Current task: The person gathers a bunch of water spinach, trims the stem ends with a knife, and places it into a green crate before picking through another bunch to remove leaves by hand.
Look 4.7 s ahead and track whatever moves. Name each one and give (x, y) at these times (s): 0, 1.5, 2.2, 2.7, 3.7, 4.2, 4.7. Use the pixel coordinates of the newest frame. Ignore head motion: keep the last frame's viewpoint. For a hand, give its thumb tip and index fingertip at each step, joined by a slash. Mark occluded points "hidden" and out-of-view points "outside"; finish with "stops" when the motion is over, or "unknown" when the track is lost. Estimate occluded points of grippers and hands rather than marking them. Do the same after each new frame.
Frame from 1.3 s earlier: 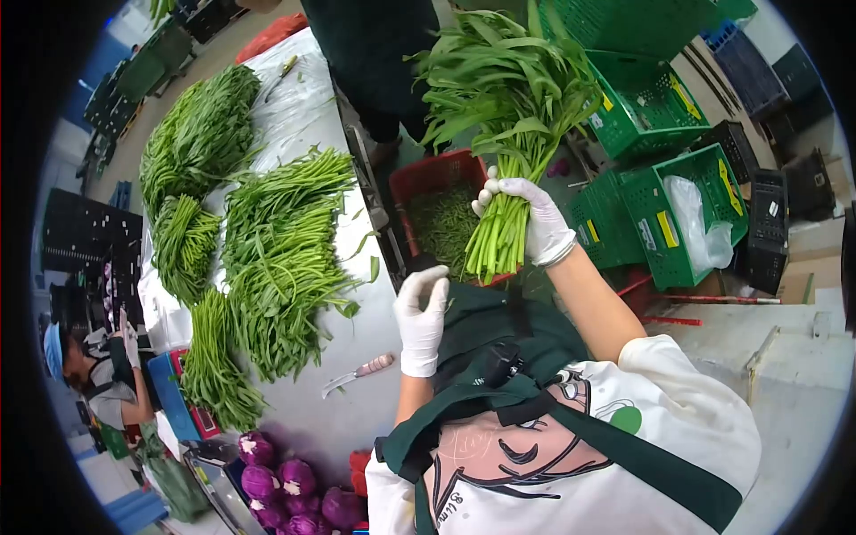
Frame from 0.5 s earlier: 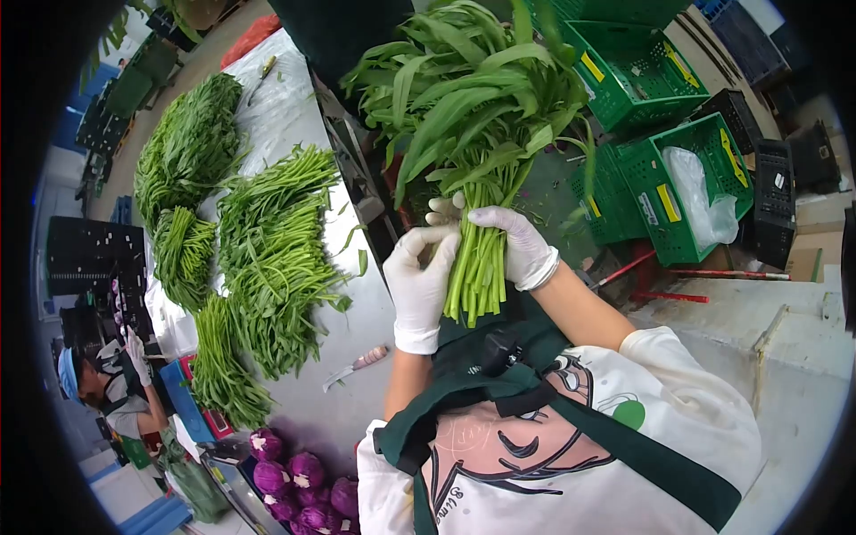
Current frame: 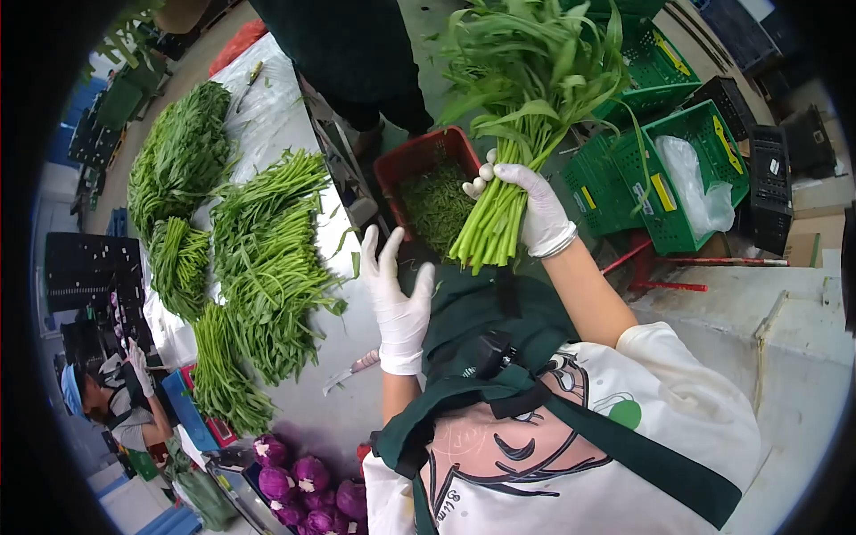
bunch of water spinach: (519, 136) (536, 140) (523, 157) (495, 176) (507, 187) (497, 189) (610, 186)
single water spinach stalk: hidden hidden hidden hidden (458, 257) (399, 257) (333, 181)
left hand: (422, 265)/(405, 239) (490, 277)/(489, 270) (450, 277)/(462, 280) (362, 242)/(378, 245) (307, 264)/(313, 256) (246, 215)/(251, 207) (248, 110)/(265, 96)
right hand: (502, 170)/(490, 159) (529, 168)/(512, 159) (524, 184)/(507, 177) (500, 228)/(454, 203) (526, 268)/(490, 254) (520, 276)/(493, 260) (593, 228)/(584, 215)

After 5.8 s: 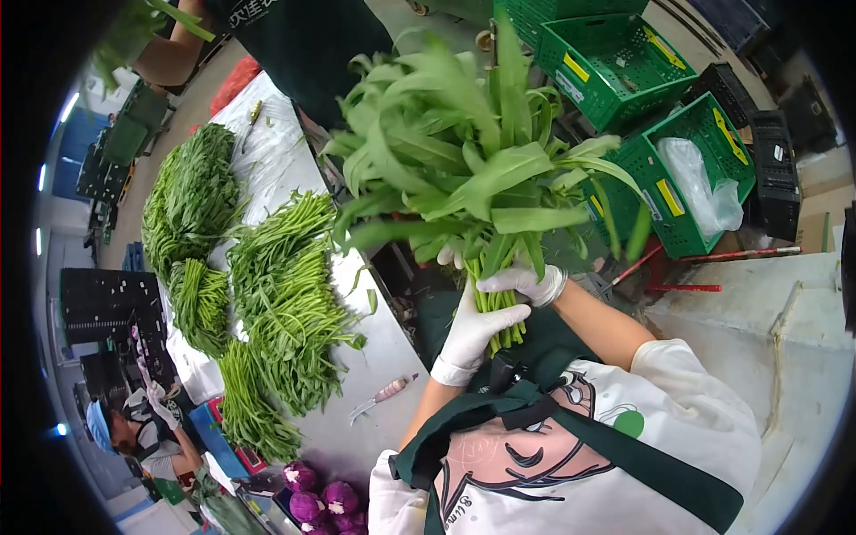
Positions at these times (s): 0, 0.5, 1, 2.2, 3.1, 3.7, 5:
bunch of water spinach: (487, 198) (436, 230) (439, 225) (447, 221) stops
left hand: (518, 305)/(503, 271) (473, 293)/(460, 282) (478, 297)/(464, 289) (484, 292)/(467, 276) (480, 293)/(461, 278) (465, 288)/(454, 284) (485, 294)/(469, 276)
right hand: (481, 288)/(462, 257) (465, 278)/(485, 272) (523, 210)/(527, 200) (463, 269)/(467, 253) (473, 269)/(477, 259) (447, 296)/(451, 289) (463, 236)/(456, 225)

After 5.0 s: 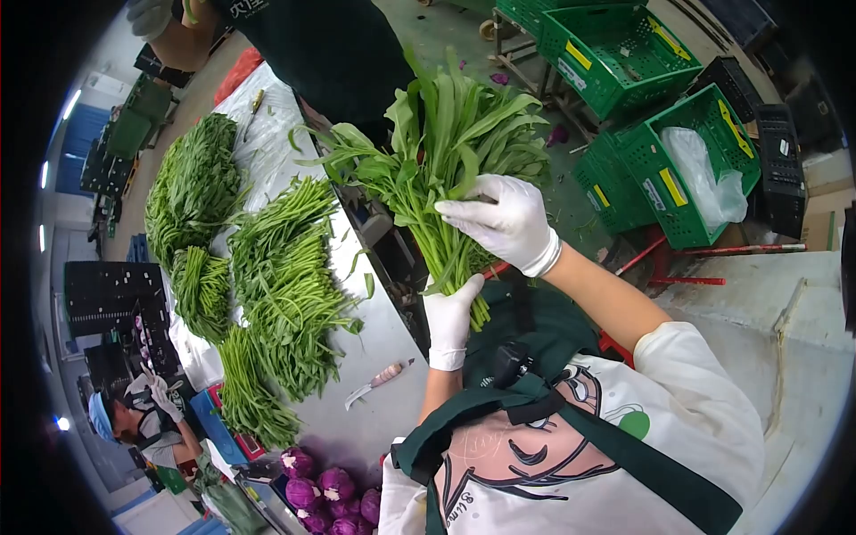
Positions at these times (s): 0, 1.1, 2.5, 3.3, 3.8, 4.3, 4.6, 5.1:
bunch of water spinach: (440, 197) (427, 197) (420, 192) (438, 199) (425, 208) (428, 204) (426, 210) (427, 203)
left hand: (478, 277)/(462, 258) (469, 275)/(454, 258) (461, 273)/(444, 253) (472, 273)/(465, 264) (464, 277)/(459, 265) (468, 270)/(450, 255) (461, 271)/(444, 256) (473, 272)/(466, 258)
right hand: (452, 214)/(444, 203) (484, 217)/(480, 199) (515, 238)/(514, 233) (465, 263)/(456, 250) (463, 292)/(466, 280) (446, 291)/(438, 268) (443, 299)/(443, 289) (455, 261)/(465, 241)

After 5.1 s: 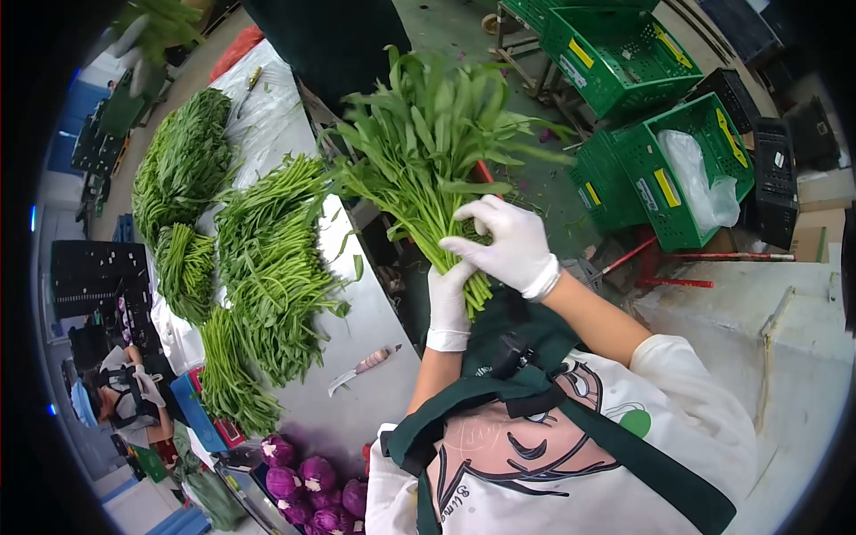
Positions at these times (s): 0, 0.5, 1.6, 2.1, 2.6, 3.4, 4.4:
bunch of water spinach: (427, 181) (411, 189) (456, 208) (426, 210) (409, 211) (414, 204) (418, 205)
left hand: (471, 254)/(464, 240) (463, 254)/(449, 241) (483, 290)/(486, 263) (492, 270)/(468, 250) (471, 265)/(451, 250) (477, 267)/(453, 249) (484, 265)/(456, 244)
right hand: (455, 239)/(466, 220) (461, 282)/(465, 270) (464, 267)/(452, 265) (450, 240)/(454, 222) (479, 276)/(476, 261) (466, 284)/(464, 268) (470, 270)/(474, 263)

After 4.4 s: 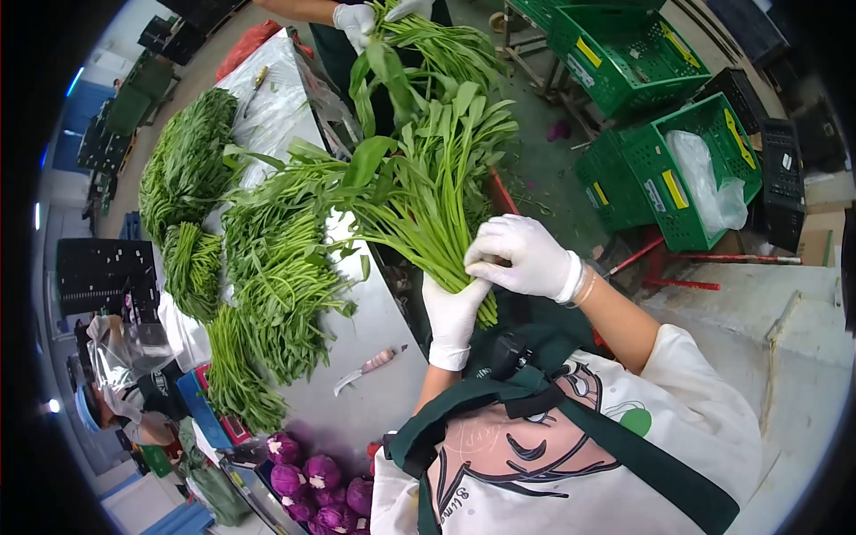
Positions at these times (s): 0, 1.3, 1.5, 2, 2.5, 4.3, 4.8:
bunch of water spinach: (424, 207) (465, 183) (464, 190) (433, 216) (404, 222) (372, 234) (394, 230)
left hand: (490, 269)/(462, 246) (499, 301)/(455, 236) (441, 261)/(439, 246) (471, 264)/(500, 228) (478, 260)/(473, 234) (425, 256)/(423, 245) (462, 262)/(455, 247)
right hand: (476, 273)/(479, 266) (475, 255)/(463, 234) (485, 261)/(464, 252) (488, 290)/(454, 291) (453, 247)/(449, 221) (519, 236)/(517, 210) (458, 227)/(456, 208)

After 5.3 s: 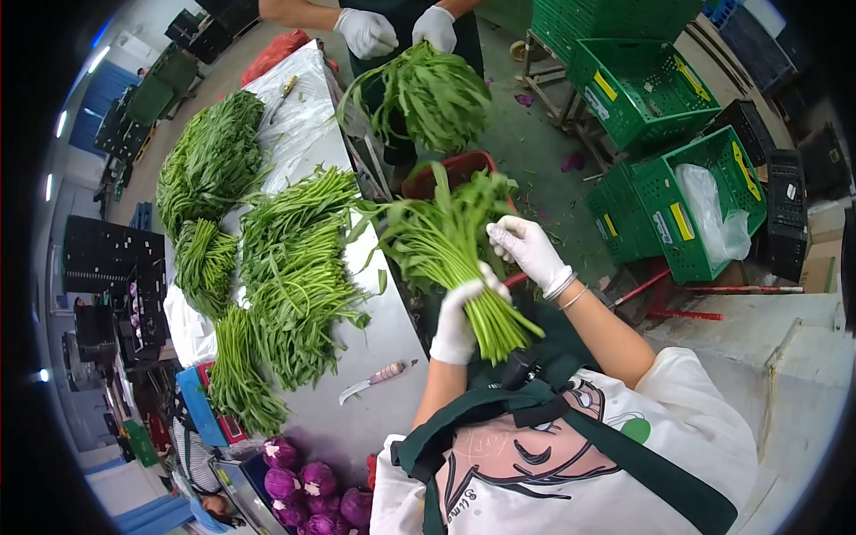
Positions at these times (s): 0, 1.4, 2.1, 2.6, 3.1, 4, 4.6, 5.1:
bunch of water spinach: (452, 261) (449, 242) (451, 243) (454, 241) (451, 236) (442, 231) (430, 243) (443, 247)
left hand: (479, 283)/(487, 269) (495, 283)/(497, 276) (508, 291)/(505, 285) (513, 295)/(512, 286) (510, 293)/(507, 288) (482, 291)/(475, 279) (472, 311)/(485, 288) (486, 308)/(491, 294)
right hand: (488, 233)/(489, 241) (502, 324)/(496, 284) (485, 194)/(490, 185) (488, 209)/(491, 205) (490, 185)/(492, 178) (437, 266)/(436, 240) (463, 252)/(481, 253) (473, 279)/(480, 277)

